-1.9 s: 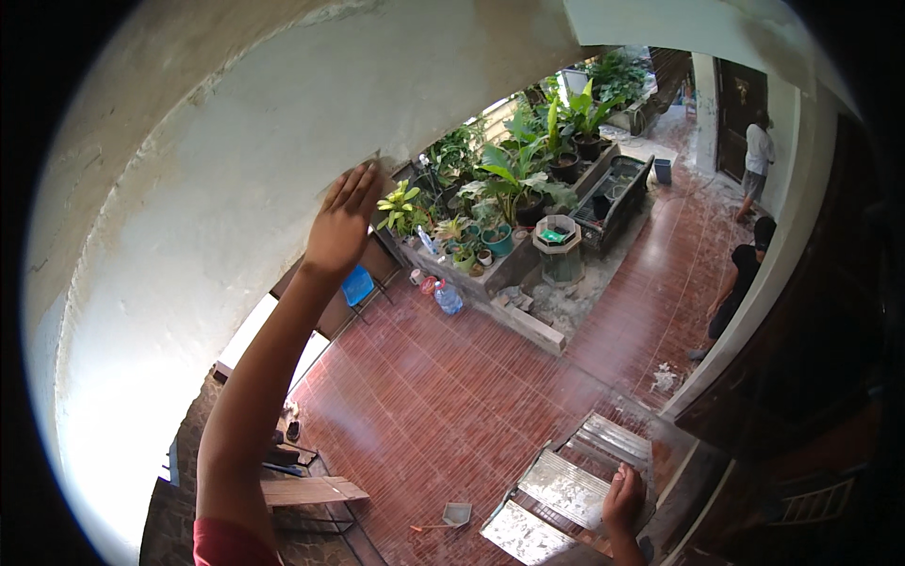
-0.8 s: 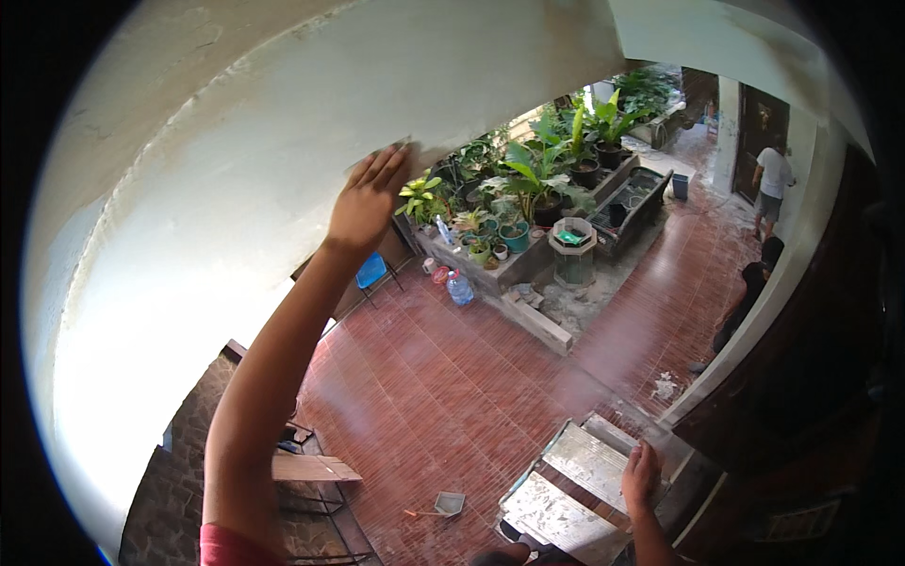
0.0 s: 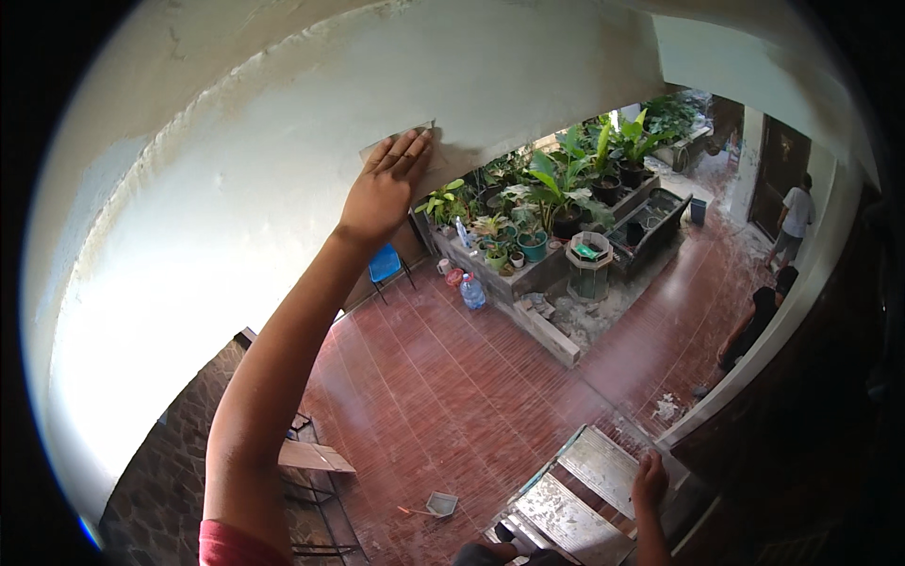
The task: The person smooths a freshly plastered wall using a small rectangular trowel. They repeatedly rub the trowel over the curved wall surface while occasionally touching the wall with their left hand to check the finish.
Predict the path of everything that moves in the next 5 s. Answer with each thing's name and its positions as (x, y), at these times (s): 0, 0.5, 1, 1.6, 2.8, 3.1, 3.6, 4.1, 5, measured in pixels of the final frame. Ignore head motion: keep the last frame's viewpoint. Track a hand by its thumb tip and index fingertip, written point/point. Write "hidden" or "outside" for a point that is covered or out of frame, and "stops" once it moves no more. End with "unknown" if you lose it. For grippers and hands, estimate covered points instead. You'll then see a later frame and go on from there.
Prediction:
small rectangular sandpaper sheet (smoothing pad): (399, 146) (405, 148) (422, 142) (441, 131) (513, 97) (526, 82) (573, 244) (582, 324) (583, 472)
left hand: (399, 183)/(424, 145) (408, 183)/(432, 148) (424, 175)/(446, 140) (445, 166)/(467, 132) (517, 125)/(528, 102) (534, 105)/(542, 85) (573, 260)/(583, 246) (420, 512)/(418, 507) (572, 474)/(576, 473)

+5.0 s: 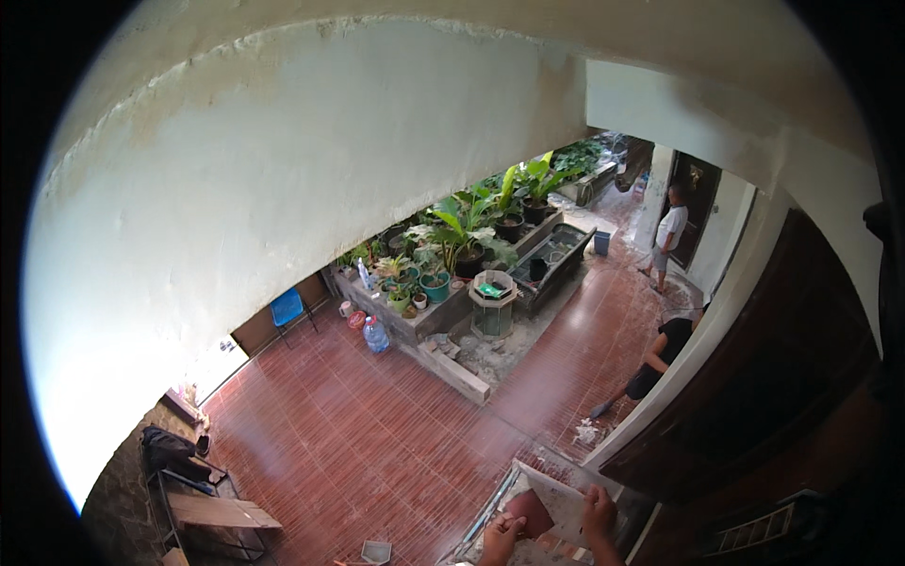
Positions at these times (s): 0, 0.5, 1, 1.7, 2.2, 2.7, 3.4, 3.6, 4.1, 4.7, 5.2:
small rectangular sandpaper sheet (smoothing pad): (527, 514) (503, 505) (469, 499) (404, 196) (436, 187) (452, 178) (444, 169) (452, 162) (476, 156) (493, 153) (498, 151)
left hand: (517, 517)/(519, 516) (495, 510)/(506, 507) (466, 513)/(476, 510) (504, 525)/(501, 529) (507, 523)/(502, 526) (506, 516)/(501, 525) (504, 512)/(493, 535) (501, 510)/(492, 532) (503, 511)/(494, 533) (508, 514)/(499, 538) (508, 521)/(500, 535)
right hand: (591, 492)/(592, 490) (545, 513)/(543, 508) (469, 496)/(468, 498) (387, 204)/(405, 184) (415, 193)/(426, 188) (432, 176)/(432, 184) (431, 159)/(431, 163) (432, 158)/(430, 163) (450, 151)/(445, 157) (477, 149)/(473, 157) (480, 148)/(480, 153)

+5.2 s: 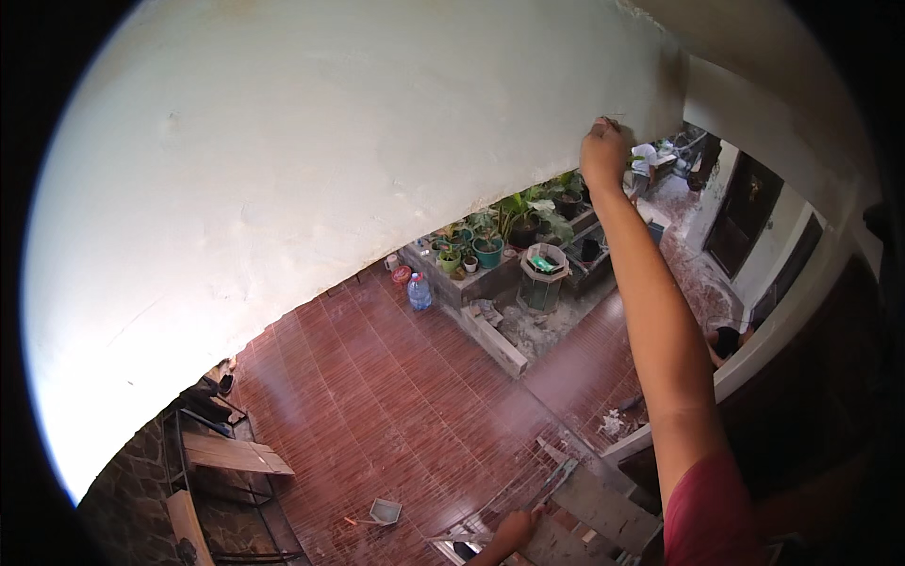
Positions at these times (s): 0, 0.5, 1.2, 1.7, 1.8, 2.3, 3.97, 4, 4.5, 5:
small rectangular sandpaper sheet (smoothing pad): (611, 129) (612, 128) (568, 153) (547, 154) (541, 153) (512, 160) (522, 156) (517, 156) (556, 153) (579, 143)
left hand: (543, 510)/(530, 521) (539, 509)/(529, 508) (544, 504)/(543, 508) (551, 509)/(543, 507) (547, 510)/(543, 505) (545, 509)/(534, 508) (544, 511)/(532, 504) (544, 512)/(532, 507) (547, 514)/(539, 518) (553, 509)/(539, 504)
right hand: (594, 122)/(590, 127) (589, 130)/(587, 129) (557, 150)/(554, 152) (535, 147)/(539, 142) (523, 150)/(529, 145) (488, 157)/(506, 150) (482, 162)/(505, 148) (487, 160)/(509, 145) (522, 163)/(518, 162) (555, 142)/(561, 140)

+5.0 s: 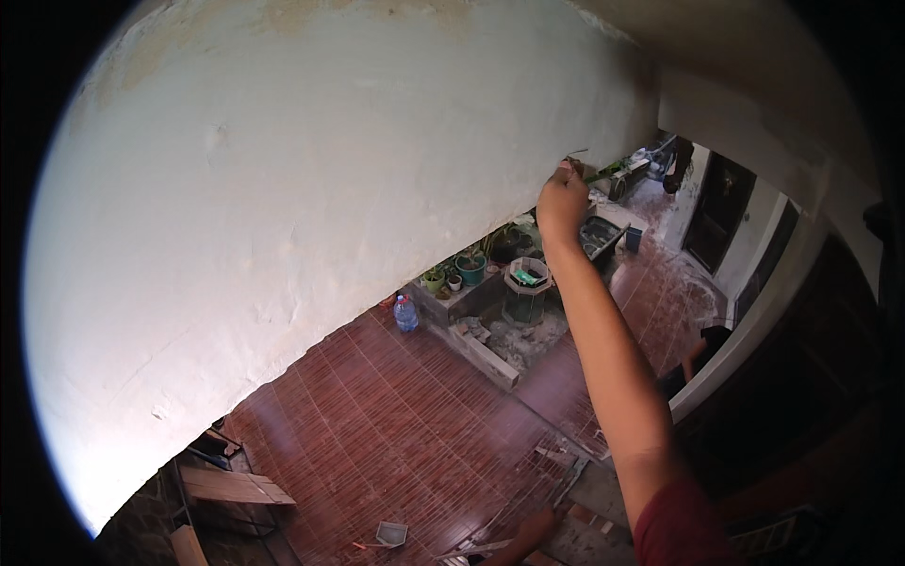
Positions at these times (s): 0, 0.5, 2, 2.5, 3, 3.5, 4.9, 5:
small rectangular sandpaper sheet (smoothing pad): (573, 167) (585, 160) (608, 149) (615, 147) (565, 171) (515, 180) (602, 261) (588, 357)
left hand: (568, 509)/(553, 506) (565, 511)/(554, 513) (556, 501)/(543, 508) (558, 495)/(544, 505) (555, 508)/(540, 518) (551, 510)/(542, 516) (549, 517)/(540, 522) (548, 518)/(538, 521)
right hand: (552, 168)/(555, 164) (571, 159)/(567, 161) (605, 146)/(599, 147) (608, 145)/(603, 145) (559, 172)/(561, 164) (497, 185)/(521, 174) (597, 272)/(585, 262) (604, 360)/(593, 356)

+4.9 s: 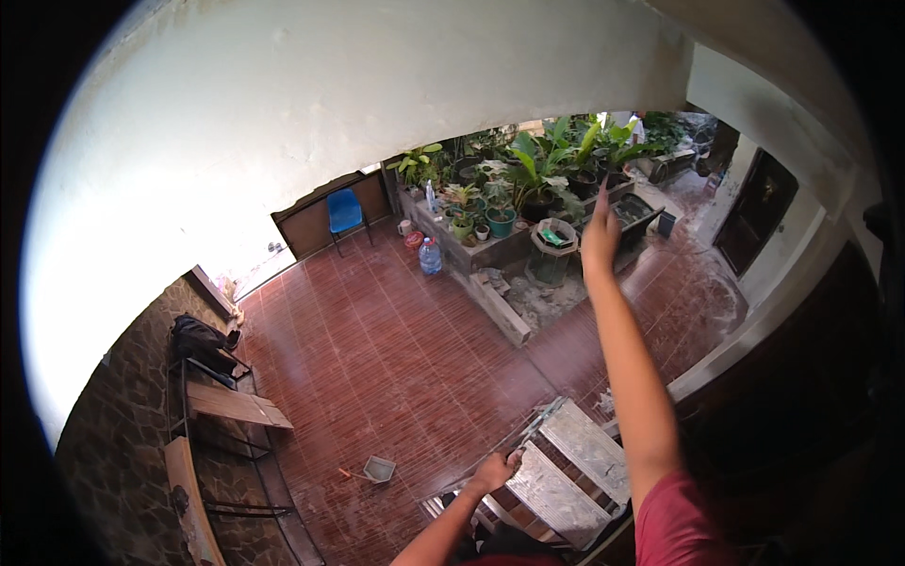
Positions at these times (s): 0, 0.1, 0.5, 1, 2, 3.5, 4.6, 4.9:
small rectangular sandpaper sheet (smoothing pad): (602, 195) (584, 293) (614, 419) (609, 421) (510, 431) (412, 102) (473, 81) (468, 98)
left hand: (521, 453)/(513, 460) (520, 455)/(511, 458) (500, 321)/(486, 286) (458, 138)/(496, 109) (523, 486)/(509, 464) (409, 146)/(432, 101) (462, 132)/(484, 93) (467, 138)/(487, 99)
right hand: (595, 203)/(588, 196) (598, 297)/(589, 295) (625, 429)/(615, 422) (622, 431)/(611, 423) (534, 439)/(529, 432) (597, 430)/(604, 421) stops

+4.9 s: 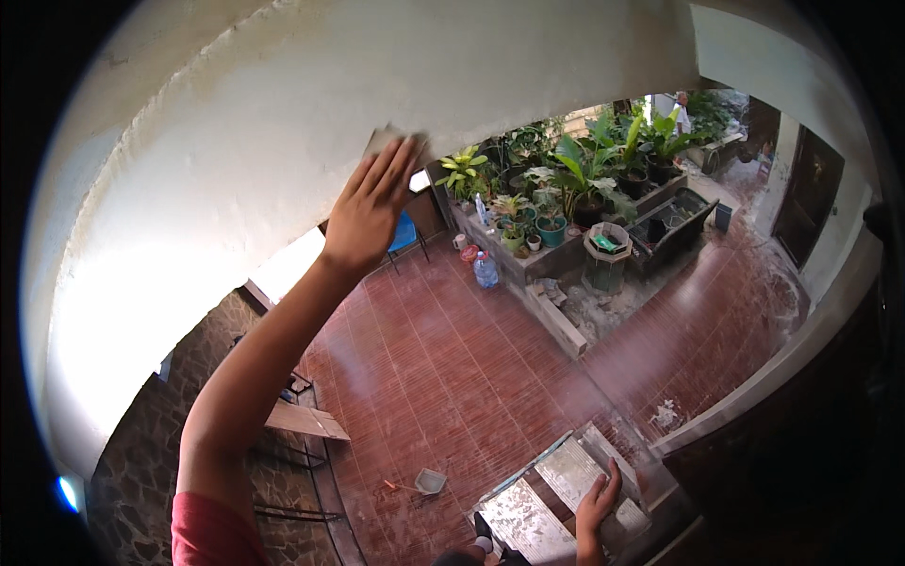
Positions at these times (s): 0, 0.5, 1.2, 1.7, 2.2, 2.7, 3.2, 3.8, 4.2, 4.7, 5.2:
small rectangular sandpaper sheet (smoothing pad): (394, 151) (402, 129) (382, 158) (408, 131) (426, 135) (415, 147) (406, 165) (420, 154) (438, 144) stops
left hand: (404, 192)/(415, 147) (404, 183)/(418, 136) (389, 199)/(402, 152) (411, 184)/(422, 139) (417, 190)/(433, 148) (411, 201)/(426, 158) (409, 205)/(425, 159) (426, 194)/(438, 151) (441, 192)/(453, 151) stops
right hand: (604, 476)/(612, 463) (606, 476)/(613, 464) (607, 476)/(611, 465) (629, 478)/(632, 487) (630, 477)/(632, 489) (630, 475)/(631, 491) (627, 477)/(627, 493) (625, 478)/(625, 493) (625, 481)/(627, 490) (625, 478)/(630, 490) (624, 479)/(633, 484)

